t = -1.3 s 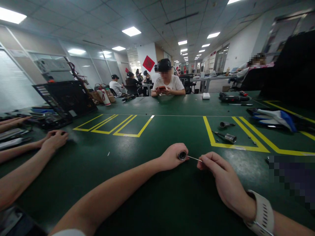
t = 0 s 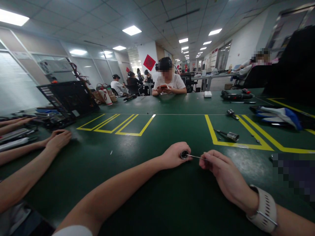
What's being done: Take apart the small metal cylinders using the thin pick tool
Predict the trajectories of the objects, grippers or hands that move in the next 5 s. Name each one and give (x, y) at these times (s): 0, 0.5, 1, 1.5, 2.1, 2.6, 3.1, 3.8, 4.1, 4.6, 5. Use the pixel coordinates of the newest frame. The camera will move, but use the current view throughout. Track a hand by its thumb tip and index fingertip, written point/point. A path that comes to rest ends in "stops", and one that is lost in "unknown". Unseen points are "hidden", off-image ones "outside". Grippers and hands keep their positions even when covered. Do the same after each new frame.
small metal cylinder with shaft: (184, 155) (184, 153) (184, 154) (184, 153) (183, 153) (182, 151) (181, 149) (180, 151) (180, 149) (181, 150) (183, 154)
left hand: (192, 160)/(188, 157) (191, 157)/(188, 155) (190, 157)/(188, 155) (190, 157)/(188, 154) (185, 154)/(187, 155) (184, 153)/(185, 152) (189, 153)/(185, 151) (190, 155)/(185, 153) (188, 152)/(184, 152) (183, 151)/(184, 151) (185, 153)/(186, 154)
right hand: (204, 152)/(203, 159) (207, 153)/(207, 160) (204, 153)/(204, 159) (206, 152)/(206, 159) (206, 153)/(205, 160) (206, 154)/(208, 163) (203, 154)/(202, 159) (199, 155)/(197, 158) (199, 155)/(196, 159) (205, 152)/(203, 157) (200, 156)/(197, 160)

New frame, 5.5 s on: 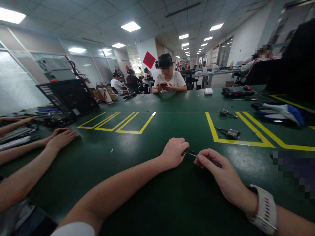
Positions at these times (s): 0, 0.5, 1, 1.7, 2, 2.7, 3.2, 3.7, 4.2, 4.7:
thin purple-handled pick tool: (201, 157) (202, 157) (202, 157) (204, 156) (205, 156) (203, 164) (199, 156) (198, 156) (198, 154) (205, 149)
small metal cylinder with shaft: (184, 153) (183, 153) (180, 147) (181, 150) (182, 151) (183, 151) (182, 150) (182, 151) (182, 151) (182, 148)
left hand: (185, 151)/(186, 152) (183, 151)/(185, 151) (186, 151)/(185, 149) (186, 154)/(188, 152) (189, 156)/(188, 154) (184, 154)/(188, 151) stops
right hand: (199, 155)/(196, 161) (204, 154)/(203, 162) (203, 153)/(203, 160) (206, 152)/(207, 161) (207, 152)/(207, 161) (196, 165)/(195, 169) (200, 154)/(198, 161) (199, 155)/(198, 161) (202, 151)/(201, 157) (209, 148)/(209, 152)

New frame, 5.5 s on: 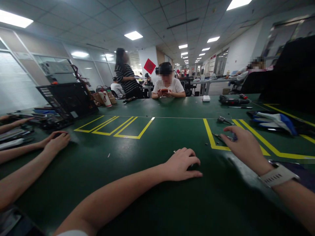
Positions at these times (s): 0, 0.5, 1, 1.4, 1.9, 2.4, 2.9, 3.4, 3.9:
thin purple-handled pick tool: (231, 136) (226, 137) (206, 150) (226, 140) (229, 137) (225, 136) (221, 136) (207, 157) (203, 188)
small metal cylinder with shaft: (191, 167) (190, 163) (183, 161) (182, 164) hidden hidden hidden hidden hidden
small metal cylinder with shaft: (228, 141) (228, 141) (228, 141) (228, 141) (228, 141) (228, 141) (210, 148) (195, 155) (190, 180)
left hand: (202, 177)/(200, 166) (201, 172)/(200, 157) (189, 170)/(191, 154) (192, 173)/(194, 154) (196, 163)/(198, 162) (185, 155)/(186, 155) (179, 149)/(180, 150) (181, 137)/(183, 140) (213, 137)/(214, 138)
right hand: (221, 135)/(223, 132) (221, 138)/(218, 135) (205, 153)/(201, 151) (221, 142)/(218, 138) (221, 136)/(228, 135) unknown

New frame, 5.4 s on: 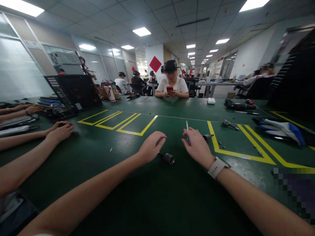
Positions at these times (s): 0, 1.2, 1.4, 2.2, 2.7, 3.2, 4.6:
thin purple-handled pick tool: (188, 136) (224, 141) (201, 157) (201, 162) (192, 168) (189, 171) (198, 169)
small metal cylinder with shaft: (207, 137) (213, 126) stops
small metal cylinder with shaft: (168, 158) (174, 156) (168, 150) (168, 149) (171, 151) stops
left hand: (165, 140)/(168, 139) (181, 168)/(178, 157) (174, 157)/(172, 150) (169, 156)/(172, 144) (172, 158)/(174, 145) (173, 156)/(175, 148) (171, 155)/(175, 147)
right hand: (183, 142)/(182, 139) (215, 138)/(214, 137) (194, 149)/(192, 156) (187, 158)/(189, 168) (184, 166)/(180, 165) (181, 169)/(175, 164) (186, 163)/(187, 173)

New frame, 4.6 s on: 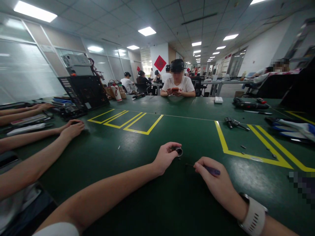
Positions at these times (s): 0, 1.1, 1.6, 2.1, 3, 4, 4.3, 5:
thin purple-handled pick tool: (208, 169) (200, 172) (201, 172) (199, 173) (197, 172) (196, 177) (197, 176) (200, 167)
small metal cylinder with shaft: (178, 151) (179, 153) (179, 152) (179, 152) (179, 154) (179, 154) (178, 154) (174, 147)
left hand: (179, 154)/(182, 146) (180, 157)/(184, 147) (180, 158)/(183, 147) (180, 157)/(183, 147) (182, 157)/(184, 149) (181, 156)/(184, 149) (180, 155)/(183, 149) (176, 150)/(174, 142)
right hand: (195, 162)/(195, 172) (191, 169)/(186, 168) (191, 168)/(187, 170) (190, 169)/(185, 168) (190, 170)/(182, 164) (191, 173)/(182, 168) (191, 172)/(182, 168) (189, 165)/(186, 167)

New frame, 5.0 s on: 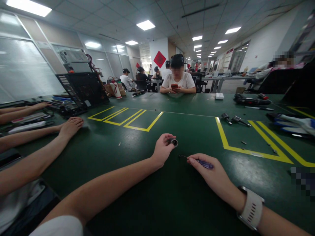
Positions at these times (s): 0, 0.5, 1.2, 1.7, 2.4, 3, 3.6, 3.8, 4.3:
thin purple-handled pick tool: (200, 162) (201, 163) (201, 162) (205, 167) (199, 165) (197, 169) stops
small metal cylinder with shaft: (174, 143) (177, 145) (179, 148) (178, 145) (180, 148) stops
left hand: (176, 145)/(174, 138) (178, 148)/(176, 140) (180, 150)/(179, 142) (179, 148)/(178, 140) (181, 150)/(183, 142) (180, 148)/(183, 143) (180, 150)/(183, 143) stops
right hand: (189, 160)/(187, 162) (190, 160)/(187, 162) (190, 159)/(187, 161) (194, 162)/(194, 172) (191, 163)/(184, 157) (190, 167)/(181, 159) stops

